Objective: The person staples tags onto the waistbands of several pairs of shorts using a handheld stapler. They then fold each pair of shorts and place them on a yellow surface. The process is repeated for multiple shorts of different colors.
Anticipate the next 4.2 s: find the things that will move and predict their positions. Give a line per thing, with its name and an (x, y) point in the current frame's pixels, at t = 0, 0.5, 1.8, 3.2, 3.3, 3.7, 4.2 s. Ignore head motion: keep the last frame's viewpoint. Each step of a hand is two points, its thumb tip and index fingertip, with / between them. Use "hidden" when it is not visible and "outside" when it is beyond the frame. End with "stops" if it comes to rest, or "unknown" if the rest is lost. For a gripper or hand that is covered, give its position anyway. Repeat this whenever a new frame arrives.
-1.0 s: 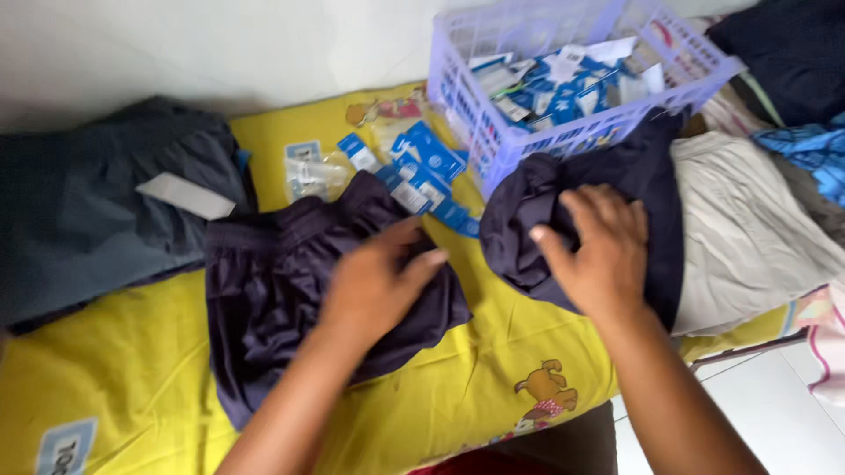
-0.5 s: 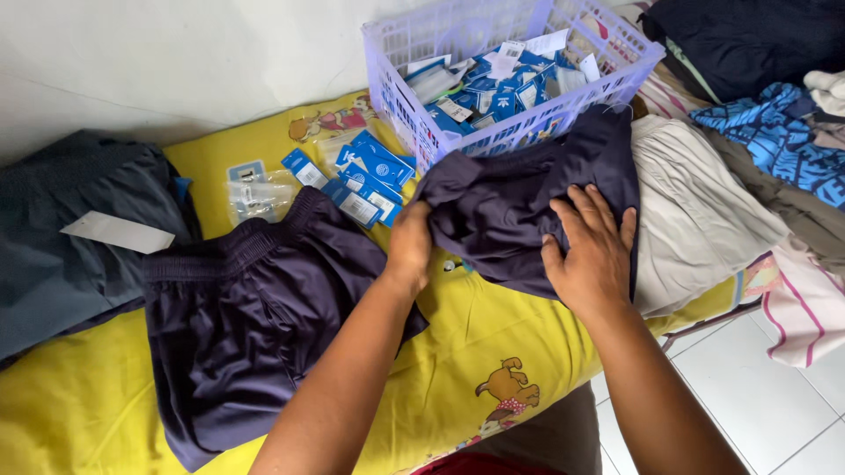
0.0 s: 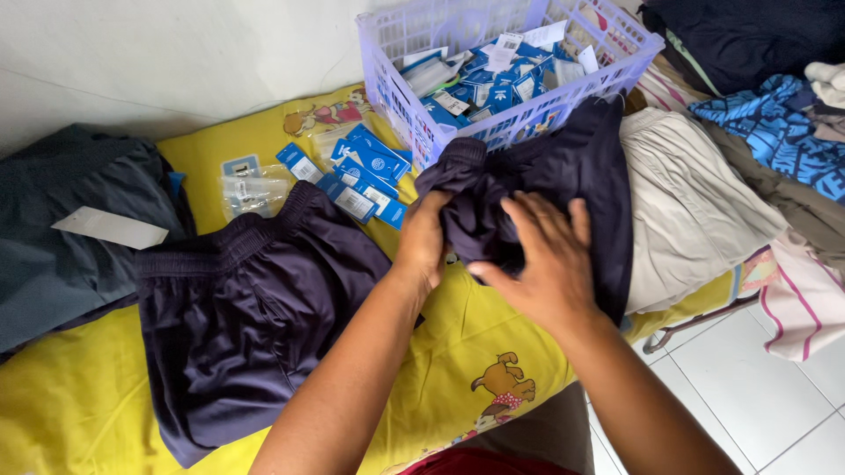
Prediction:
dark navy shorts: (539, 201) (592, 190) (669, 212) (626, 212) (625, 212) (655, 203) (651, 205)
left hand: (452, 191)/(454, 192) (535, 184)/(553, 152) (639, 171)/(600, 172) (538, 156)/(520, 145) (532, 159)/(519, 143) (703, 202)/(677, 143) (681, 237)/(655, 152)
right hand: (472, 267)/(504, 202) (620, 151)/(630, 157) (729, 179)/(747, 166) (685, 126)/(704, 114) (713, 130)/(715, 128) (730, 176)/(741, 166) (751, 149)/(755, 117)

